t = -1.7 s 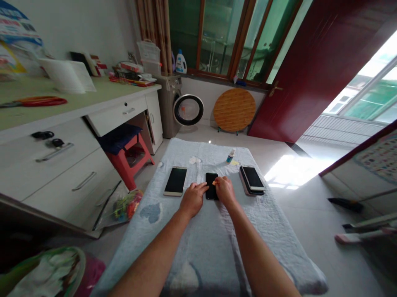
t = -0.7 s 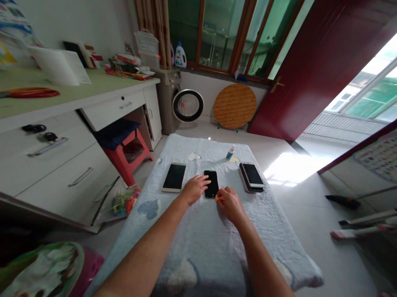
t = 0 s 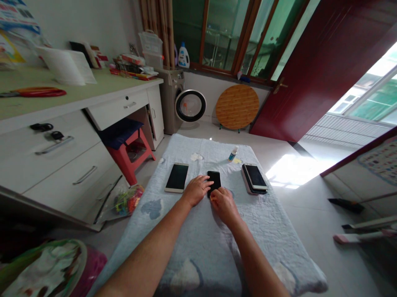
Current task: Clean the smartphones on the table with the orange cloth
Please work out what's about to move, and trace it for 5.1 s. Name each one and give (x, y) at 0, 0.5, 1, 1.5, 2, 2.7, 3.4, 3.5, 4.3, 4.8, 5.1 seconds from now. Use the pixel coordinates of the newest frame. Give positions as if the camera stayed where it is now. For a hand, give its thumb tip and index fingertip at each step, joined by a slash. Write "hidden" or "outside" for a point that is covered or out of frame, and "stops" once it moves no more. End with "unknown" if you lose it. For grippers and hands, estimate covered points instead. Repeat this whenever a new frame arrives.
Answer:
orange cloth: (213, 198) (211, 190) (212, 195) (222, 201) (217, 190) (212, 175) (224, 187) (228, 186) (227, 189) (224, 185) (222, 183)
left hand: (210, 188)/(214, 183) (205, 186)/(213, 181) (203, 187)/(212, 181) (202, 187)/(213, 181) (214, 197)/(213, 182) (216, 202)/(215, 184) (215, 199)/(216, 186) (217, 200)/(216, 186) (220, 196)/(216, 182) (215, 192)/(212, 176) (217, 203)/(211, 181)
right hand: (215, 198)/(212, 200) (211, 191)/(208, 194) (210, 199)/(208, 203) (225, 203)/(221, 204) (219, 189)/(215, 189) (211, 175)/(209, 177) (226, 189)/(222, 187) (228, 186)/(224, 185) (227, 182)/(224, 182) unknown

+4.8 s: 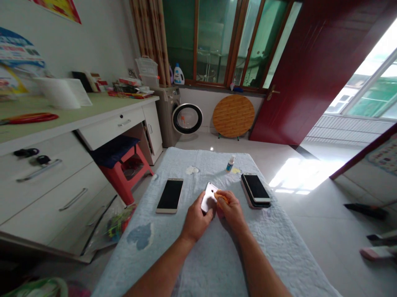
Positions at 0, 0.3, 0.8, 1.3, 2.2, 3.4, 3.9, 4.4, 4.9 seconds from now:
orange cloth: (221, 200) (219, 197) (217, 199) (217, 215) (209, 215) (209, 209) (221, 210) (211, 208) (211, 209)
left hand: (211, 209)/(207, 191) (214, 222)/(207, 196) (216, 222)/(207, 205) (215, 218)/(209, 200) (213, 220)/(210, 203) (212, 215)/(211, 198) stops

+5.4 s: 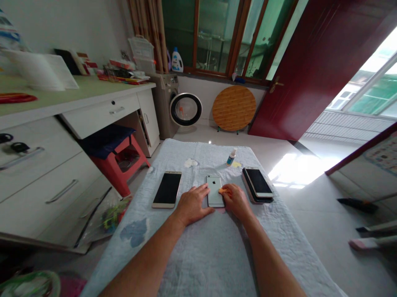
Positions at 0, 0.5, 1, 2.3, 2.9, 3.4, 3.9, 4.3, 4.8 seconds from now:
orange cloth: (222, 191) (221, 199) (221, 193) (206, 174) (208, 173) (216, 174) (220, 189) (221, 206) (216, 206)
right hand: (224, 193)/(221, 191) (221, 197)/(221, 198) (220, 192)/(220, 193) (209, 173)/(205, 173) (212, 173)/(207, 173) (220, 174)/(216, 173) (223, 190)/(219, 188) (223, 208)/(221, 206) (220, 206)/(215, 205)

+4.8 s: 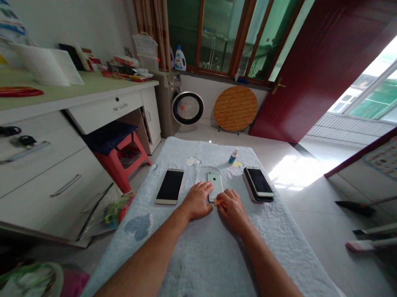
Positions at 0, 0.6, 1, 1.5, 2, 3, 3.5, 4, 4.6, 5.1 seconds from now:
orange cloth: (217, 204) (222, 203) (222, 197) (220, 176) (215, 184) (212, 177) (213, 199) (218, 199) (215, 202) (224, 195)
left hand: (211, 205)/(215, 188) (211, 204)/(215, 188) (215, 202)/(216, 189) (215, 203)/(215, 191) (215, 202)/(216, 187) (214, 202)/(213, 177) (214, 202)/(213, 179) (211, 202)/(214, 185) stops
right hand: (221, 204)/(217, 203) (225, 205)/(221, 202) (226, 199)/(220, 198) (223, 176)/(219, 174) (220, 186)/(214, 185) (215, 177)/(211, 177) (216, 200)/(211, 201) (222, 201)/(218, 201) (217, 201)/(215, 200) (226, 197)/(223, 196)

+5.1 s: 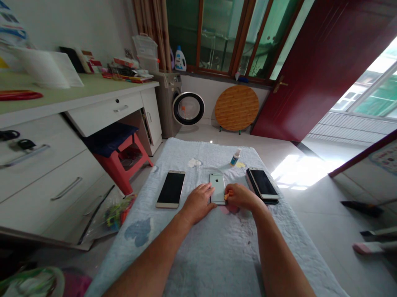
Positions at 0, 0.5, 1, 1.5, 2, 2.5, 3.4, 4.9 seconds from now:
orange cloth: (226, 197) (225, 178) (230, 202) (224, 183) (221, 179) (217, 176) (233, 212) (211, 175)
left hand: (216, 205)/(216, 190) (216, 203)/(221, 197) (219, 204)/(222, 205) (221, 204)/(222, 205) (220, 204)/(222, 205) (220, 204)/(221, 205) (218, 203)/(220, 205) (221, 219)/(227, 206)
right hand: (229, 200)/(226, 198) (226, 179)/(226, 178) (226, 193)/(227, 195) (224, 175)/(223, 176) (214, 172)/(212, 173) (217, 171)/(215, 173) (227, 202)/(226, 202) (212, 173)/(210, 175)

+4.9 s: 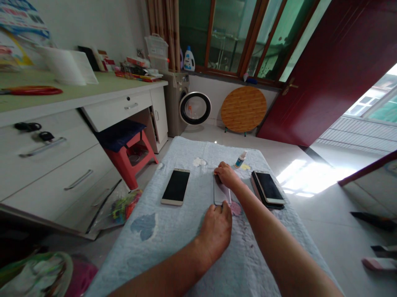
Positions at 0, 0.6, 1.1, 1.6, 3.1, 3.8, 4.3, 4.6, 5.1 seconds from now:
orange cloth: (216, 175) (212, 184) (212, 201) (213, 178) (223, 186) (233, 202) (238, 198) (241, 198) (250, 202)
left hand: (224, 220)/(231, 208) (225, 221)/(231, 209) (223, 223)/(231, 208) (224, 220)/(231, 209) (223, 211)/(230, 209) (219, 207)/(220, 195) (222, 205)/(219, 193) (221, 205)/(218, 194) (216, 201)/(219, 189)
right hand: (216, 173)/(214, 176) (213, 184)/(212, 187) (215, 200)/(210, 205) (216, 177)/(211, 179) (227, 185)/(222, 186) (234, 202)/(231, 205) (239, 196)/(239, 199) (239, 194)/(237, 196) (223, 199)/(223, 192)

